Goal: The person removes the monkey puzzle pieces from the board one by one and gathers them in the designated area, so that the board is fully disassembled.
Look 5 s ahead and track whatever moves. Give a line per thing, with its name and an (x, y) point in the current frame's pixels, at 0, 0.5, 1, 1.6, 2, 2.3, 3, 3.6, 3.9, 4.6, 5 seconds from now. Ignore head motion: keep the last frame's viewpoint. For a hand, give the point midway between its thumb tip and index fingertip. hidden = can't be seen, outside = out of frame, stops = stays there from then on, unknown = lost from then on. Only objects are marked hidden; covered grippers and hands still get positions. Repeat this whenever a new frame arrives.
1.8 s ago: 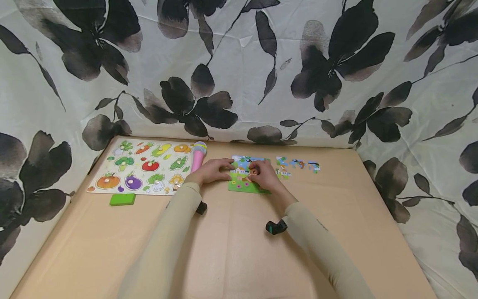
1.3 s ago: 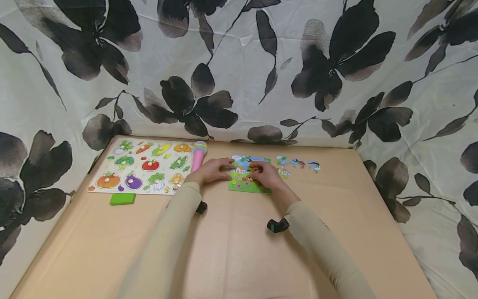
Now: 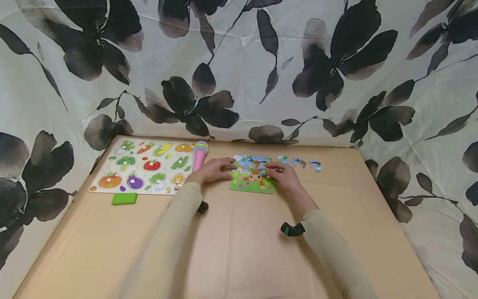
jigsaw piece with monkey face: (263, 169) (295, 172) (304, 178) stops
right hand: (265, 168) (295, 171) (304, 178) (300, 176) (300, 177) (300, 177) (292, 169) (268, 170) (266, 170) (262, 173) (263, 174)

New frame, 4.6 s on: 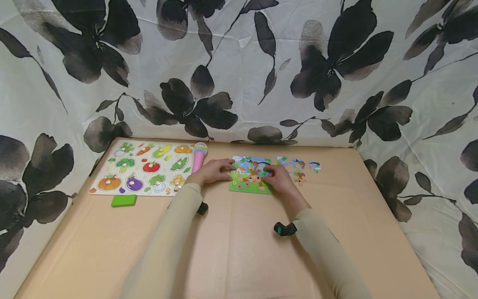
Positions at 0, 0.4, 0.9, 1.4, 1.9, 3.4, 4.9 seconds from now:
blue and green jigsaw edge piece: (264, 174) (264, 174) (264, 173) (264, 172) (264, 173) (265, 172) (318, 173)
right hand: (261, 174) (262, 174) (262, 174) (261, 174) (260, 176) (259, 173) (314, 172)

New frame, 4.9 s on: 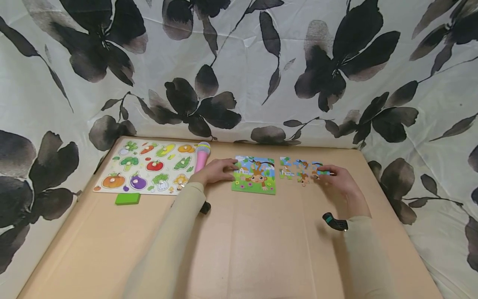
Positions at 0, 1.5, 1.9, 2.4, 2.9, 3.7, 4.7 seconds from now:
right hand: (318, 173) (318, 178) (289, 172) (252, 176) (244, 180) (238, 183) (238, 182)

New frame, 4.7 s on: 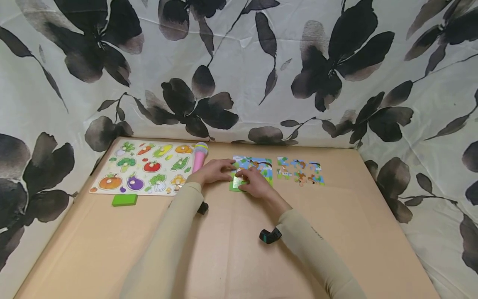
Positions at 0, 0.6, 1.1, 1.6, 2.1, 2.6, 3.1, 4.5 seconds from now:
green jigsaw corner piece with flowers: (238, 183) (237, 181) (237, 180) (238, 179) (239, 180) (238, 179) (258, 178) (282, 188)
right hand: (236, 183) (236, 183) (237, 184) (240, 181) (240, 181) (241, 180) (256, 179) (282, 190)

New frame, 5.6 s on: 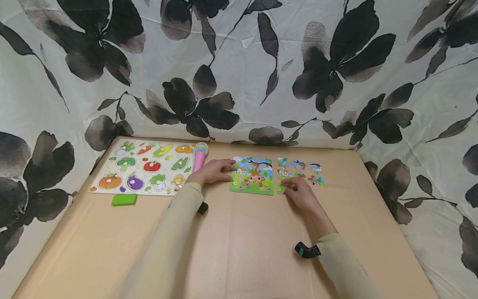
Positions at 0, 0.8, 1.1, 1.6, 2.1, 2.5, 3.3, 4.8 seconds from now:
right hand: (282, 187) (266, 174) (260, 175) (256, 179) (253, 181) (251, 182) stops

